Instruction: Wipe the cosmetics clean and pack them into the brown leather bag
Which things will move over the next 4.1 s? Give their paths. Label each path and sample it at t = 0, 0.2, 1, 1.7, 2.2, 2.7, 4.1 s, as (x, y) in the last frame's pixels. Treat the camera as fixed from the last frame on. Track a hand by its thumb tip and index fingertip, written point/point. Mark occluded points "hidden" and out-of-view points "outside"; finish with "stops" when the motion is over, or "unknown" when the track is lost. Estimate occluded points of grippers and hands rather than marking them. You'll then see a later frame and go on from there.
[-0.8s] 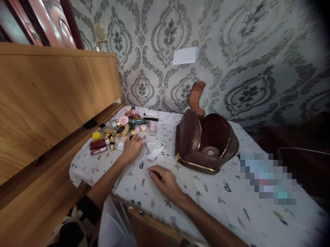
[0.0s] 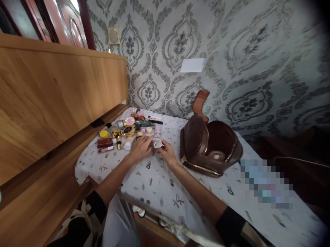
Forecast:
white cleaning wipe: (157, 143) (155, 145) (146, 158) (129, 126) (131, 122) hidden (175, 144)
left hand: (152, 146)/(156, 139) (149, 142)/(149, 146) (141, 138)/(145, 139) (140, 118)/(136, 113) (138, 114)/(133, 110) unknown
right hand: (156, 146)/(155, 145) (152, 149)/(152, 148) (154, 151)/(151, 148) (155, 151)/(152, 149) (155, 152)/(152, 149) (162, 144)/(162, 139) (172, 149)/(173, 146)

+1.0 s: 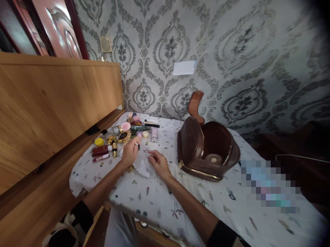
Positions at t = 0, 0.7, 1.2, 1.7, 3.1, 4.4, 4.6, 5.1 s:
white cleaning wipe: (141, 165) (124, 132) (126, 127) hidden (169, 148) (160, 153) (156, 150) (153, 150)
red cosmetic jar with gold lid: (130, 120) (131, 119) (131, 118) hidden hidden (170, 158) (168, 155) (165, 160)
left hand: (136, 144)/(139, 145) (135, 123)/(131, 118) (132, 119)/(128, 115) unknown
right hand: (149, 157)/(147, 154) (150, 157)/(147, 155) (151, 157)/(147, 154) (156, 149)/(157, 144) (167, 154)/(168, 151) (168, 156)/(165, 154) (167, 156)/(167, 155) (158, 165)/(162, 154)

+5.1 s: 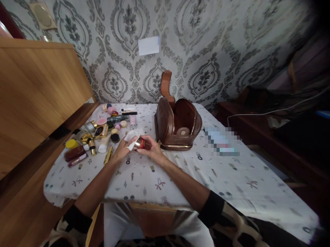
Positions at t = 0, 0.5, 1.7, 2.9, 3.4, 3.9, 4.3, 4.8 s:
white cleaning wipe: (131, 138) hidden (140, 135) (133, 139) (136, 141) (139, 139) stops
right hand: (137, 151)/(140, 139) (141, 144)/(142, 136) (148, 135)/(145, 136) (150, 133)/(142, 137) (149, 134)/(145, 136) stops

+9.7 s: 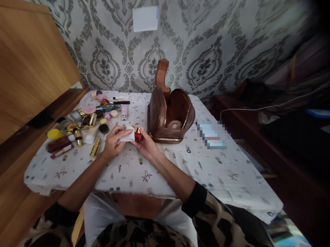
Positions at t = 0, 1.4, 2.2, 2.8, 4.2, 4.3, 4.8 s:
right hand: (139, 126)/(134, 128) (137, 127)/(136, 129) (140, 126)/(138, 126) (139, 126)/(136, 129) (140, 124)/(137, 127) (140, 124)/(138, 127) (146, 124)/(136, 129)

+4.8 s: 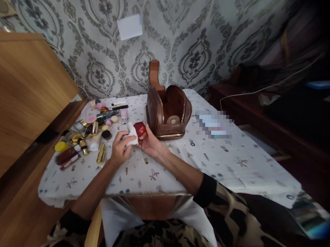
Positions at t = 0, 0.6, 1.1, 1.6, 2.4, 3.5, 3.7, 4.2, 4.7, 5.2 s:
white cleaning wipe: (131, 134) (130, 132) (129, 135) (131, 136) (131, 147) (126, 133) (137, 131) (134, 136) stops
red cosmetic jar with gold lid: (140, 130) (137, 133) (136, 129) (138, 127) (131, 134) (135, 137) (138, 140) (136, 142) (134, 143) hidden
left hand: (129, 143)/(135, 138) (134, 140)/(131, 126) (132, 137)/(128, 130) (132, 140)/(131, 132) (132, 137)/(136, 132) (125, 131)/(127, 131) (131, 137)/(135, 133) (125, 137)/(128, 140) (130, 136)/(131, 129) (132, 140)/(134, 133)
right hand: (146, 125)/(137, 130) (140, 127)/(136, 124) (138, 128)/(139, 125) (136, 132)/(140, 123) (128, 143)/(130, 128) (130, 143)/(133, 132) (131, 144)/(134, 137) (133, 138)/(135, 129) (131, 144)/(133, 131) (132, 145)/(137, 127)

